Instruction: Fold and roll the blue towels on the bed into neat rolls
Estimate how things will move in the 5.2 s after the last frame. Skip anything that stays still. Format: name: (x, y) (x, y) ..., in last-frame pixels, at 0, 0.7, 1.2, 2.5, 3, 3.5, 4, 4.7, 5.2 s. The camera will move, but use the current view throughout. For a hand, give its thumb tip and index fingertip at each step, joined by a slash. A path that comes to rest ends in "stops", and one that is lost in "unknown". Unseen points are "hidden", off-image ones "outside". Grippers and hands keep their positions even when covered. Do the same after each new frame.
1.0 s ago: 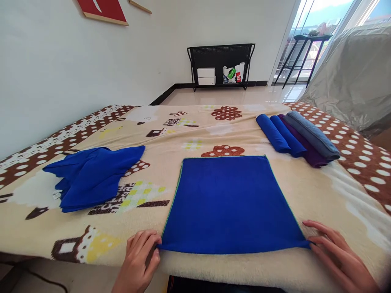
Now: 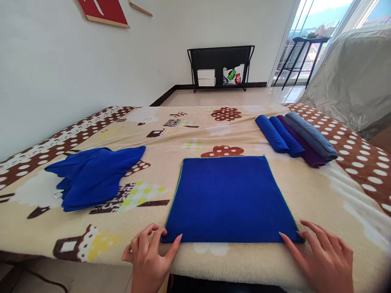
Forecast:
left hand: (174, 235)/(167, 235) (181, 242)/(184, 235) (184, 245)/(188, 239) (160, 244)/(162, 237) (156, 250)/(161, 247) (163, 234)/(164, 232) (160, 243)/(166, 234) (155, 240)/(161, 237) (190, 221)/(195, 213)
right hand: (286, 237)/(299, 233) (279, 247)/(278, 234) (224, 259)/(215, 238) (306, 253)/(307, 245) (313, 257)/(310, 248) (299, 238)/(301, 228) (304, 245)/(295, 233) (311, 243)/(303, 234) (273, 226)/(266, 215)

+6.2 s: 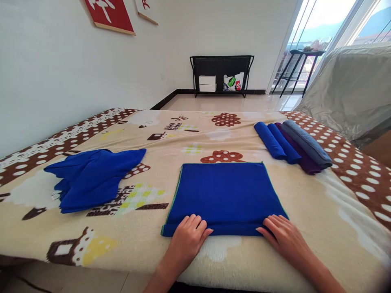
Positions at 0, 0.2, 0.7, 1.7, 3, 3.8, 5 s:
blue towel with green edging: (226, 199) (226, 200) (229, 200) (226, 199) (227, 199) (228, 208) (228, 208)
left hand: (209, 228)/(205, 232) (200, 225)/(194, 231) (215, 236)/(223, 227) (173, 235)/(184, 218) (160, 231)/(173, 218) (205, 242)/(216, 230) (180, 234)/(185, 217)
right hand: (260, 229)/(266, 232) (272, 229)/(282, 235) (241, 239)/(228, 225) (283, 246)/(279, 219) (292, 237)/(284, 227) (262, 242)/(252, 229) (274, 235)/(275, 216)

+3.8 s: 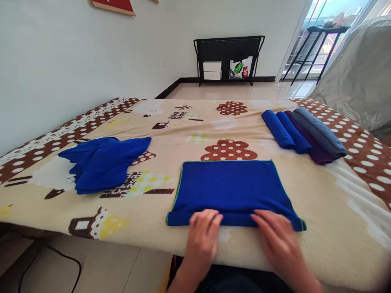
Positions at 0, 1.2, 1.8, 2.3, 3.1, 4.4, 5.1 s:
blue towel with green edging: (232, 195) (231, 195) (231, 194) (231, 194) (232, 205) (231, 200) (232, 199)
left hand: (209, 225)/(220, 215) (185, 217)/(190, 201) (186, 213)/(187, 195) (174, 228)/(185, 215) (165, 229)/(175, 216) (213, 218)/(214, 200) (198, 232)/(209, 216)
right hand: (265, 227)/(255, 214) (278, 221)/(279, 203) (274, 217)/(274, 196) (298, 234)/(289, 219) (303, 236)/(295, 228) (246, 218)/(244, 201) (277, 235)/(269, 220)

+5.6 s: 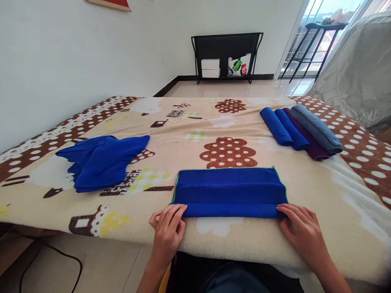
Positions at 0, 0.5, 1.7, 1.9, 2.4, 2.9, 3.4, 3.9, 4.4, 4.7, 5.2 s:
blue towel with green edging: (230, 194) (228, 202) (229, 200) (229, 199) (228, 200) (228, 199) (229, 199) (230, 199) (228, 197) (225, 197) (224, 186)
left hand: (178, 217)/(188, 207) (178, 213)/(188, 211) (187, 207)/(190, 196) (223, 211)/(226, 198) (198, 211)/(200, 199) (185, 210)/(186, 197) (181, 186)/(180, 183) (180, 180)/(179, 180) (174, 177)/(173, 174) (175, 225)/(186, 213) (194, 192)/(203, 181)
right hand: (284, 217)/(277, 210) (279, 211)/(272, 210) (275, 211)/(273, 197) (243, 213)/(238, 198) (268, 211)/(267, 199) (282, 211)/(281, 195) (274, 181)/(275, 179) (275, 177)/(280, 178) (277, 176)/(280, 174) (287, 227)/(276, 207) (264, 190)/(255, 178)

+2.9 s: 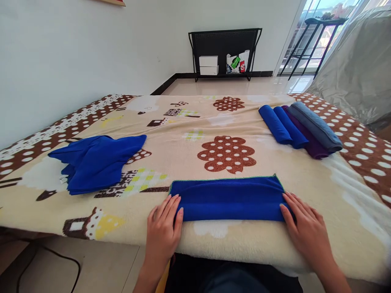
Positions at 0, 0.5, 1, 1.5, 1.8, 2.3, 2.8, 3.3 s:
blue towel with green edging: (227, 199) (227, 200) (228, 200) (227, 198) (223, 198) (222, 186) (227, 186) (222, 188)
left hand: (182, 212)/(184, 198) (179, 187)/(178, 184) (177, 181)/(176, 181) (171, 178)/(170, 175) (172, 227)/(183, 215) (192, 193)/(201, 181) (185, 196)/(187, 180) (176, 194)/(178, 181)
right hand: (281, 211)/(281, 194) (273, 181)/(274, 178) (274, 177)/(279, 177) (276, 175)/(279, 174) (286, 227)/(275, 207) (263, 190)/(254, 178) (288, 182)/(282, 169) (307, 142)/(319, 129)

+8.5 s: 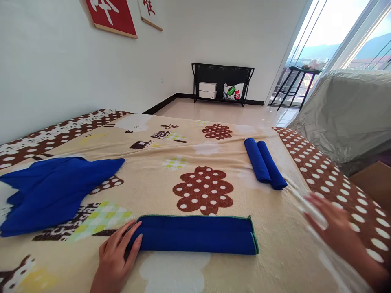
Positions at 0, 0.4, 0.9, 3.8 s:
left hand: (137, 239)/(140, 224) (145, 255)/(161, 235) (168, 244)/(169, 218) outside/(224, 261)
right hand: (309, 216)/(306, 203) (250, 256)/(238, 235) (223, 251)/(226, 221) unknown

